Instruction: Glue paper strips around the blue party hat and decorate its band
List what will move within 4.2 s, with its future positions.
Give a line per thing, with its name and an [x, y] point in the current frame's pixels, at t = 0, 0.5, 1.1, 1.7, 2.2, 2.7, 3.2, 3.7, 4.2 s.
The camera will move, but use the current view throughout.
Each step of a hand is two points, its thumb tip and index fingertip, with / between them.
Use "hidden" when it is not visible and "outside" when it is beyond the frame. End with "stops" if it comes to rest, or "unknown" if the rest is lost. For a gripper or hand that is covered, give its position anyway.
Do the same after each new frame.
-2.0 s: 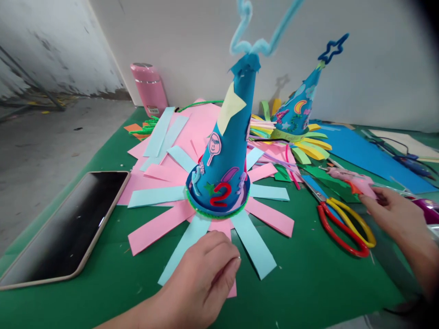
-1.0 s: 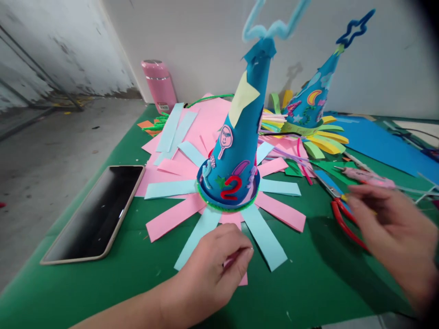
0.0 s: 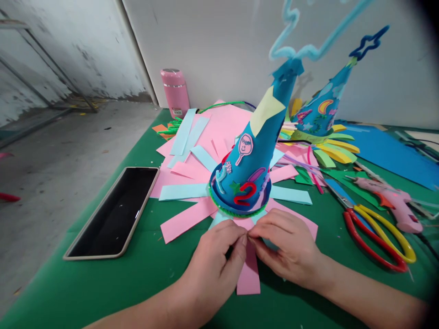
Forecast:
left hand: [245, 235]/[251, 251] [246, 250]/[256, 251] [246, 270]/[246, 282] [246, 273]/[245, 281] [247, 278]/[244, 281] [246, 275]/[243, 280] [246, 268]/[247, 280] [237, 245]/[247, 235] [216, 182]/[210, 167]
right hand: [254, 239]/[249, 239] [253, 226]/[252, 229] [249, 220]/[246, 224] [247, 220]/[250, 223] [250, 216]/[260, 218] [248, 217]/[258, 217] [267, 206]/[273, 206] [312, 185]/[304, 177] [280, 201]/[272, 167]

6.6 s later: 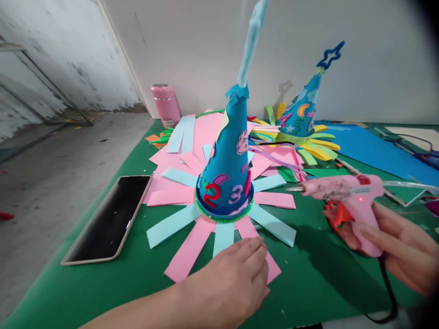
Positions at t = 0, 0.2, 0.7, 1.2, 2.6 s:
pink hot glue gun: [351, 196] [331, 210] [325, 213] [312, 217] [293, 229]
left hand: [270, 291]/[269, 264] [276, 302]/[273, 267] outside/[278, 302] [282, 317]/[285, 301] [282, 312]/[268, 265]
right hand: [354, 221]/[341, 213] [325, 237]/[319, 231] [323, 248]/[314, 225] [314, 249]/[306, 235] [296, 251]/[285, 233]

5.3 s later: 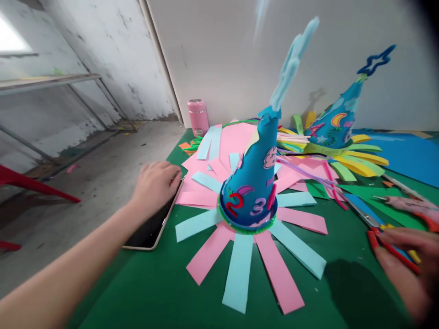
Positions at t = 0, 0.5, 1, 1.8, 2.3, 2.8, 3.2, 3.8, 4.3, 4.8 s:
left hand: [179, 171]/[177, 178] [182, 165]/[174, 180] [183, 165]/[174, 176] [285, 270]/[279, 287] [268, 257]/[269, 284] [263, 287]/[265, 275] [268, 291]/[267, 277] [266, 288]/[267, 275] stops

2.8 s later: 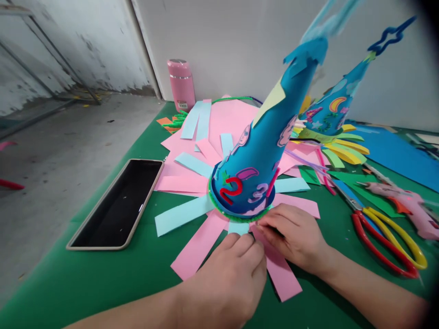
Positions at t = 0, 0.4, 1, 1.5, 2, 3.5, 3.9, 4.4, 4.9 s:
blue party hat with pink and light blue paper strips: [255, 160] [255, 160] [255, 160] [255, 160] [255, 160] [252, 166] [251, 163] [262, 155] [256, 178]
left hand: [259, 277]/[260, 264] [264, 281]/[262, 266] [261, 277]/[262, 264] [261, 279]/[259, 265] [260, 277]/[260, 264] [295, 144]/[263, 116] [296, 133]/[266, 122] [319, 114]/[282, 111] [277, 140]/[257, 110]
right hand: [260, 228]/[259, 227] [258, 225]/[256, 224] [264, 217]/[272, 221] [259, 217]/[272, 219] [258, 216]/[271, 218] [354, 169]/[358, 154] [362, 167]/[370, 152] [364, 166]/[372, 155] [419, 165]/[430, 155]

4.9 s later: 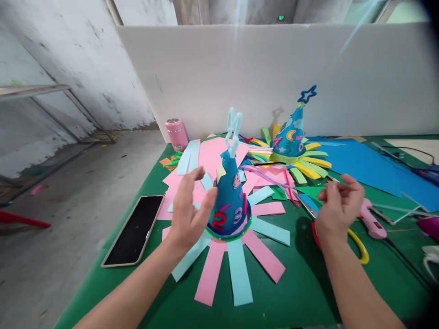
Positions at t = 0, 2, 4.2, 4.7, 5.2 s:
blue party hat with pink and light blue paper strips: [229, 203] [229, 203] [185, 153] [195, 186] [195, 176]
left hand: [214, 190]/[208, 172] [179, 192]/[181, 192] [191, 124]/[175, 114] [204, 177]/[193, 160] [204, 163]/[191, 149]
right hand: [330, 185]/[340, 177] [303, 224]/[307, 216] [259, 199]/[258, 194] [268, 182]/[269, 174] [267, 185]/[267, 178]

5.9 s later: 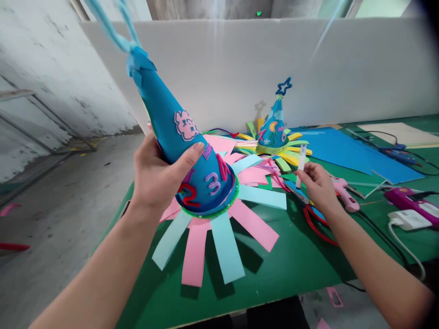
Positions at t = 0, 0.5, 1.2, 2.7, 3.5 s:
blue party hat with pink and light blue paper strips: [193, 163] [223, 179] [222, 193] stops
small white sticker strip: [302, 163] [300, 168] [263, 179] stops
left hand: [204, 148]/[189, 134] [234, 167]/[219, 156] [193, 204]/[193, 194] [187, 209]/[191, 205] [187, 206]/[190, 204]
right hand: [297, 172]/[299, 169] [294, 177]/[297, 175] [265, 185]/[265, 183] [270, 185]/[272, 175] [270, 185]/[271, 176]

